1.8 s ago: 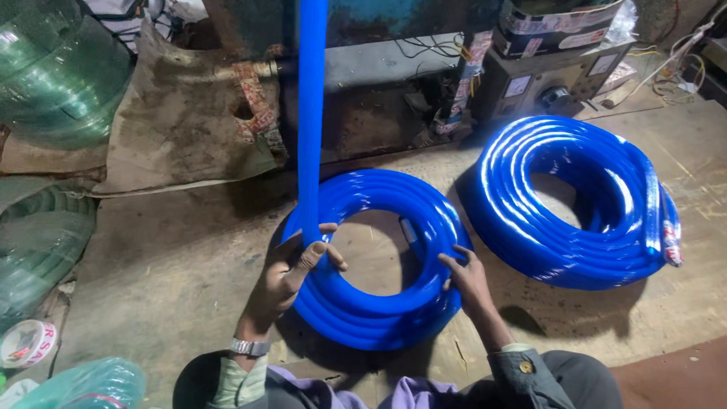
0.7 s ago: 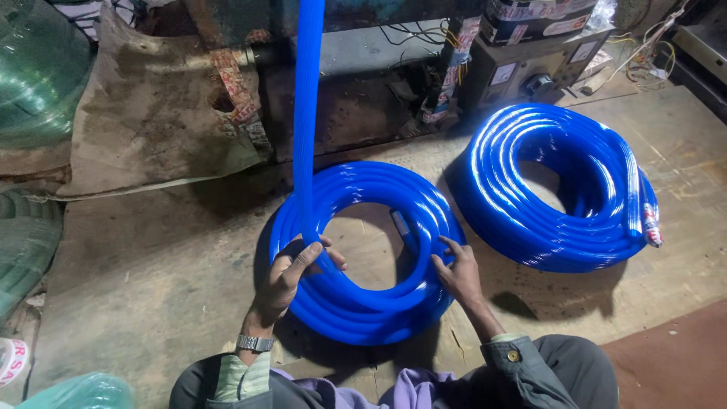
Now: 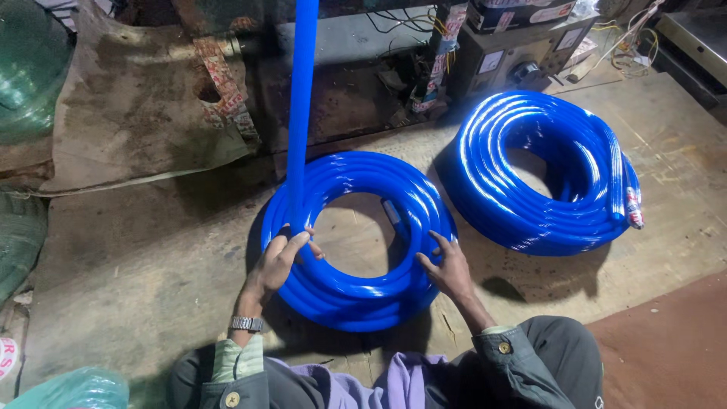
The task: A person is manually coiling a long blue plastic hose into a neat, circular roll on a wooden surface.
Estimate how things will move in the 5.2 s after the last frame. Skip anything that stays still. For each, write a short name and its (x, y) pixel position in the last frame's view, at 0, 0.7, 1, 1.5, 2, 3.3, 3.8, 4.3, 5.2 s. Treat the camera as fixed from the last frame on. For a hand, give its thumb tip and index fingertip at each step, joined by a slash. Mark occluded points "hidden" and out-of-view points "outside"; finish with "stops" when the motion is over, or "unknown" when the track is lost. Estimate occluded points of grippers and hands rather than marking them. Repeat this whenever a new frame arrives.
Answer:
left hand: (312, 228)/(318, 229) (315, 231)/(313, 236) (308, 230)/(307, 230) (287, 216)/(284, 219) (290, 219)/(274, 208) (293, 219)/(280, 206) (294, 219)/(283, 200) (295, 223)/(293, 200) (296, 219)/(300, 204)
right hand: (419, 256)/(431, 231) (417, 260)/(429, 236) (399, 298)/(403, 287) (386, 298)/(389, 283) (379, 304)/(385, 298) (364, 302)/(361, 299) (368, 301)/(347, 286) (352, 185)/(346, 165) (395, 48)/(407, 40)

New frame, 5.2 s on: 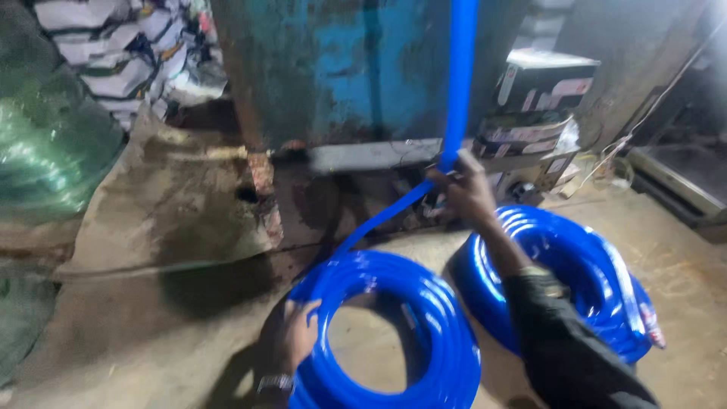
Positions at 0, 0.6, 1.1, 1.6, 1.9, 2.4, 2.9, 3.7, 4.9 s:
left hand: (315, 316)/(320, 300) (316, 317)/(323, 303) (317, 314)/(324, 300) (316, 317)/(323, 301) (315, 319)/(322, 301) (317, 331)/(321, 307) (316, 329)/(320, 306) (319, 346)/(317, 314) (343, 380)/(343, 378)
right hand: (430, 173)/(440, 169) (456, 210)/(467, 196) (479, 218)/(491, 206) (488, 237)/(490, 221) (468, 252)/(471, 228) (471, 267)/(476, 258) (466, 286)/(475, 276) (464, 320)/(475, 307) (460, 346)/(473, 331)

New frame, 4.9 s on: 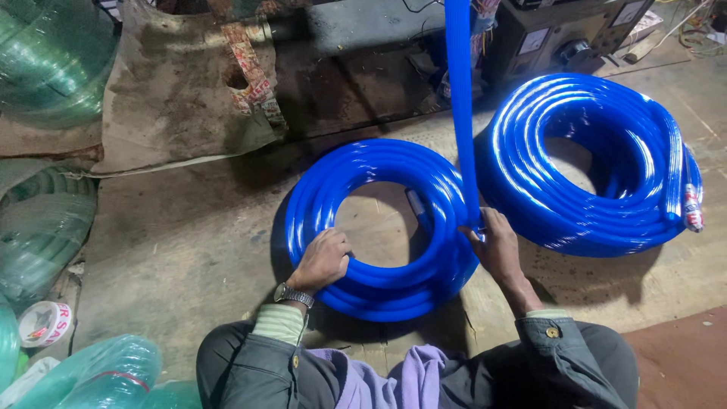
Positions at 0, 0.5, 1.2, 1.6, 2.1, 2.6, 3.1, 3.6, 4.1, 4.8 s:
left hand: (346, 258)/(347, 256) (347, 248)/(351, 248) (445, 137)/(416, 101) (398, 195)/(419, 170) (382, 240)/(411, 236) (396, 238)/(391, 277) (390, 245)/(386, 274) (376, 245)/(375, 267) (373, 251)/(375, 271) (353, 248)/(355, 260)
right hand: (458, 228)/(474, 214) (464, 238)/(473, 209) (459, 257)/(454, 242) (466, 236)/(472, 232) (457, 238)/(473, 235) (470, 228)/(480, 225) (463, 238)/(472, 235) (461, 242)/(473, 227) (459, 252)/(470, 225) (457, 251)/(468, 230)

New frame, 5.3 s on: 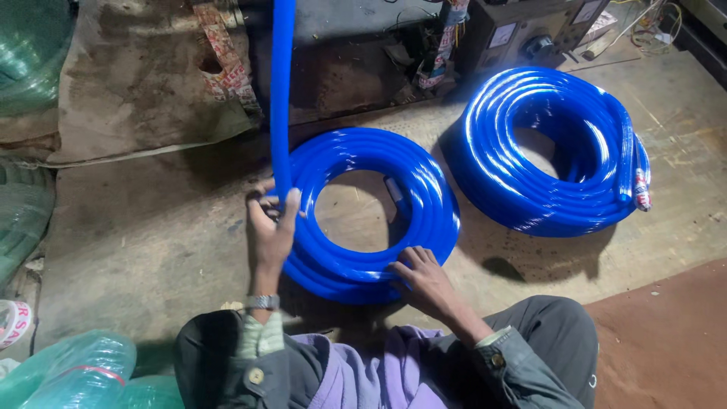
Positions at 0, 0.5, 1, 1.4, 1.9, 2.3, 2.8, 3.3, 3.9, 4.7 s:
left hand: (301, 191)/(274, 185) (278, 197)/(283, 194) (278, 194)/(285, 205) (287, 200)/(283, 213) (284, 200)/(280, 213) (286, 200)/(273, 197) (291, 205)/(274, 192) (289, 207)/(272, 189) (288, 206)/(278, 186) (292, 207)/(293, 189)
right hand: (393, 282)/(389, 269) (402, 279)/(402, 271) (397, 277)/(398, 270) (381, 286)/(375, 279) (363, 287)/(361, 286) (353, 291)/(349, 286) (337, 282)/(329, 278) (383, 288)/(364, 272) (370, 301)/(345, 279) (344, 230)/(343, 225)

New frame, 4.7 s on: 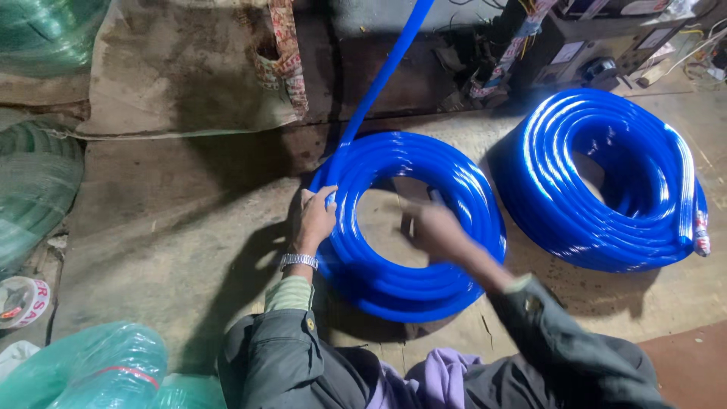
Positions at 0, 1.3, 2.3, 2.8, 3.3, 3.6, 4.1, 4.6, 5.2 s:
right hand: (398, 239)/(398, 234) (480, 90)/(491, 75) (497, 108)/(503, 96) (494, 121)/(500, 108) (488, 140)/(496, 120) (487, 141)/(497, 125) (485, 151)/(492, 138) (494, 141)/(497, 132) (493, 170)/(498, 159)

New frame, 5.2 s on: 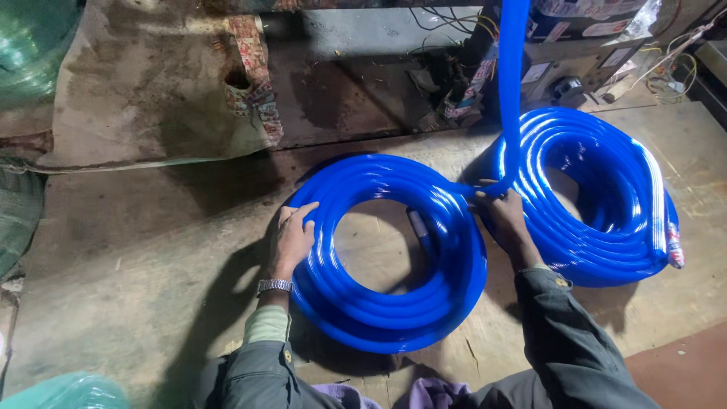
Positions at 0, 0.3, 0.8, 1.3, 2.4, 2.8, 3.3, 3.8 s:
long blue plastic hose: (385, 251) (384, 251) (384, 253) (384, 255) (388, 252) (390, 253) (409, 261) (407, 257)
left hand: (311, 222)/(317, 204) (312, 223)/(318, 208) (306, 221)/(314, 204) (313, 235)/(313, 209) (317, 242)/(308, 214) (457, 141)/(438, 106) (474, 220)/(482, 189) (428, 271)/(456, 272)
right hand: (473, 191)/(477, 180) (475, 197)/(476, 194) (488, 207)/(495, 194) (490, 250)/(496, 232) (482, 272)/(485, 256) (483, 283)/(476, 259) (490, 249)/(490, 247) (495, 251)/(497, 245)

